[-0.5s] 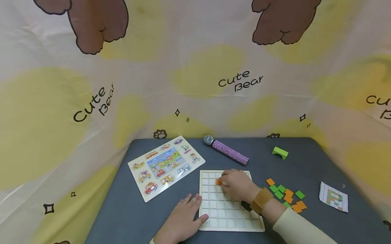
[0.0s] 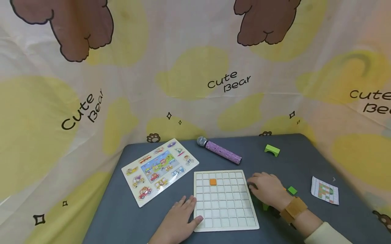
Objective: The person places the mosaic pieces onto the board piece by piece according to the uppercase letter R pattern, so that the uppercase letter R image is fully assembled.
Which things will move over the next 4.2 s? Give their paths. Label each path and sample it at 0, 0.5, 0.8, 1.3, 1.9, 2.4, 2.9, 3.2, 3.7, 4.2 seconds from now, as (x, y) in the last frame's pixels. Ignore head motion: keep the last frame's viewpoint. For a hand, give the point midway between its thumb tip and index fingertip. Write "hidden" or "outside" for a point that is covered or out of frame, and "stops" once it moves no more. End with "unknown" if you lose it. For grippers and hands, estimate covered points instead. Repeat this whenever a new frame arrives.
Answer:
light green square tile: (266, 186) (266, 186) (264, 186) (244, 183) (221, 182) stops
right hand: (246, 186) (264, 189) (261, 189) (243, 187) (219, 185) (218, 186) (242, 188) (255, 190) (267, 191) (272, 190)

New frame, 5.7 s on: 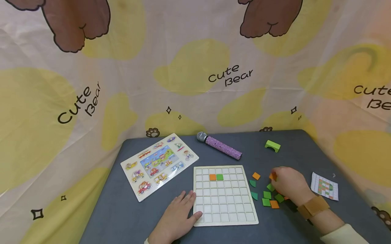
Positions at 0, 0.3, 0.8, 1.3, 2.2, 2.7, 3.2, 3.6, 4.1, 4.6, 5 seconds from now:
orange square tile: hidden (234, 177) (227, 177) stops

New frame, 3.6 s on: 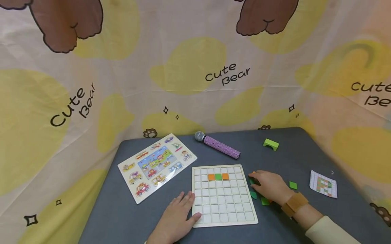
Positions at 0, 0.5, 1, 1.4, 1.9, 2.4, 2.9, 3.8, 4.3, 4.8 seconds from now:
dark green quarter-round tile: (252, 182) (253, 184) (254, 184) (254, 184) (250, 181) (234, 177) stops
light green square tile: (270, 186) (270, 186) (270, 186) (270, 186) (270, 186) (270, 186) (270, 186) (270, 186) (268, 185) (214, 184)
right hand: (248, 184) (252, 184) (251, 187) (251, 188) (247, 183) (231, 179) (233, 181) (267, 198) (264, 188) (214, 188)

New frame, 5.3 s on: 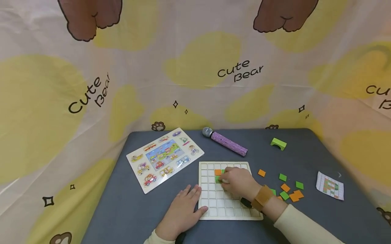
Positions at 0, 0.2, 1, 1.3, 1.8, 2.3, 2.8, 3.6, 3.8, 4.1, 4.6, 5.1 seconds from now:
orange square tile: (261, 173) (261, 173) (261, 173) (261, 173) (225, 186) (219, 186) stops
light green square tile: (283, 177) (283, 177) (283, 177) (283, 177) (283, 177) (283, 177) (283, 177) (264, 177) (248, 182) (233, 186) (226, 185) (226, 186)
right hand: (219, 185) (227, 184) (263, 182) (259, 178) (224, 189) (220, 190) (274, 177) (262, 179) (247, 183) (232, 188) (225, 190) (236, 189)

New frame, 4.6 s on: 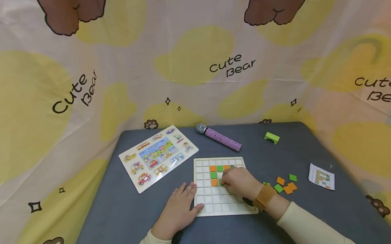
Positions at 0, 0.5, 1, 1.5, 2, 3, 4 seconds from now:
orange square tile: (273, 193) (273, 193) (273, 193) (274, 191) (230, 181) stops
right hand: (220, 186) (231, 184) (269, 190) (270, 195) (229, 185) (231, 178) (250, 185)

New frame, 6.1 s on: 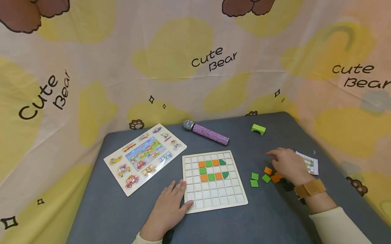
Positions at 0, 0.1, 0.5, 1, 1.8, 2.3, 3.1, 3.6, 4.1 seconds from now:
light green square tile: (266, 178) (266, 178) (263, 179) (229, 171) (224, 168) stops
light green square tile: (279, 166) (279, 166) (279, 166) (279, 166) (279, 166) (279, 166) (279, 166) (255, 170) (206, 184)

